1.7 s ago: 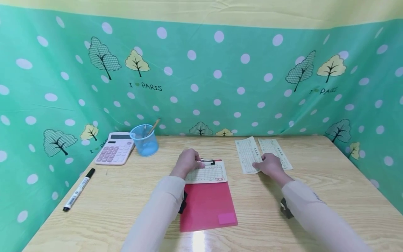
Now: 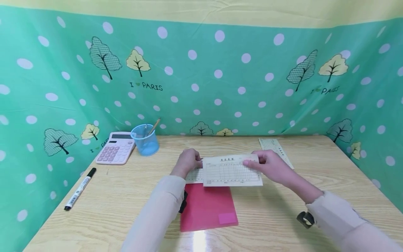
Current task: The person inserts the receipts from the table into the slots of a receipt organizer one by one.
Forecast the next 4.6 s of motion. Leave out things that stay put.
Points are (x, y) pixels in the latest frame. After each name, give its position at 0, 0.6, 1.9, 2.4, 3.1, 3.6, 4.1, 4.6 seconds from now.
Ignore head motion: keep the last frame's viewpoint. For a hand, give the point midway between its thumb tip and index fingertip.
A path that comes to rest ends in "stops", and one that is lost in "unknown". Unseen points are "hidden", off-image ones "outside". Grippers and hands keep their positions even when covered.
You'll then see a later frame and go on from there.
white paper receipt: (232, 171) (218, 179) (206, 178) (206, 178) (204, 177) (204, 175) (204, 172) (204, 172)
right hand: (249, 168) (229, 174) (214, 176) (216, 178) (214, 177) (214, 176) (214, 172) (214, 172)

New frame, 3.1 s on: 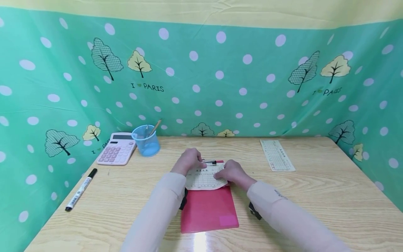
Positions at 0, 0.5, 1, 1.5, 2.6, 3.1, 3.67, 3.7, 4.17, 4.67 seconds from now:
right hand: (216, 178) (215, 177) (215, 173) (216, 173) (228, 172) (259, 163) (288, 158) (288, 158) (289, 165) (288, 168)

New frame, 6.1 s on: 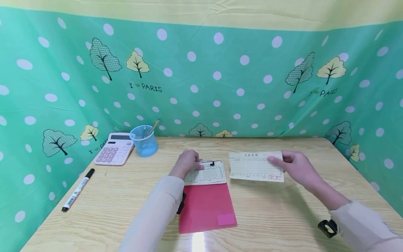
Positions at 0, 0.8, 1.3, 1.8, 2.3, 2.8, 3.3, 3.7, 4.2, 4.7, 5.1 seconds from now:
white paper receipt: (256, 167) (214, 180) (206, 180) (204, 179) (203, 179) (202, 178) (203, 175) stops
right hand: (269, 161) (224, 172) (216, 175) (214, 176) (215, 179) (216, 176) (213, 177) (213, 173) stops

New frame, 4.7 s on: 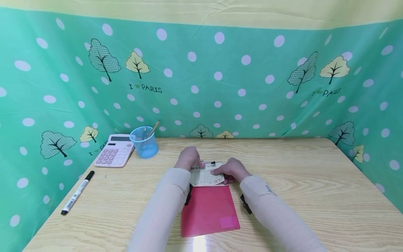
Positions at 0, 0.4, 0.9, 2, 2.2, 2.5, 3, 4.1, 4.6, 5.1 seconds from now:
right hand: (215, 174) (215, 174) (215, 173) (216, 174) (216, 175) (216, 175) (222, 180) stops

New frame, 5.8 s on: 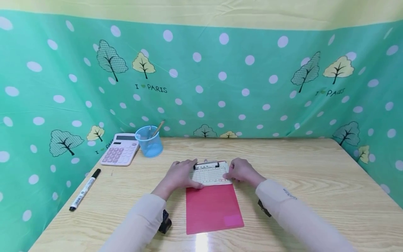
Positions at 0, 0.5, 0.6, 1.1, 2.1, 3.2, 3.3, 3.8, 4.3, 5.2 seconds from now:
white paper receipt: (209, 174) (209, 174) (209, 174) (209, 174) (209, 174) (206, 175) (206, 174) (216, 171) (227, 167) hidden
red clipboard receipt organizer: (212, 195) (212, 195) (212, 195) (212, 195) (212, 195) (211, 196) (211, 196) (220, 191) (232, 186) hidden
left hand: (198, 174) (198, 175) (198, 175) (198, 175) (198, 176) (196, 195) (196, 196) (206, 191) (218, 186) unknown
right hand: (226, 178) (206, 167) (204, 167) (206, 167) (207, 170) (218, 194) (217, 195) (226, 192) (239, 189) unknown

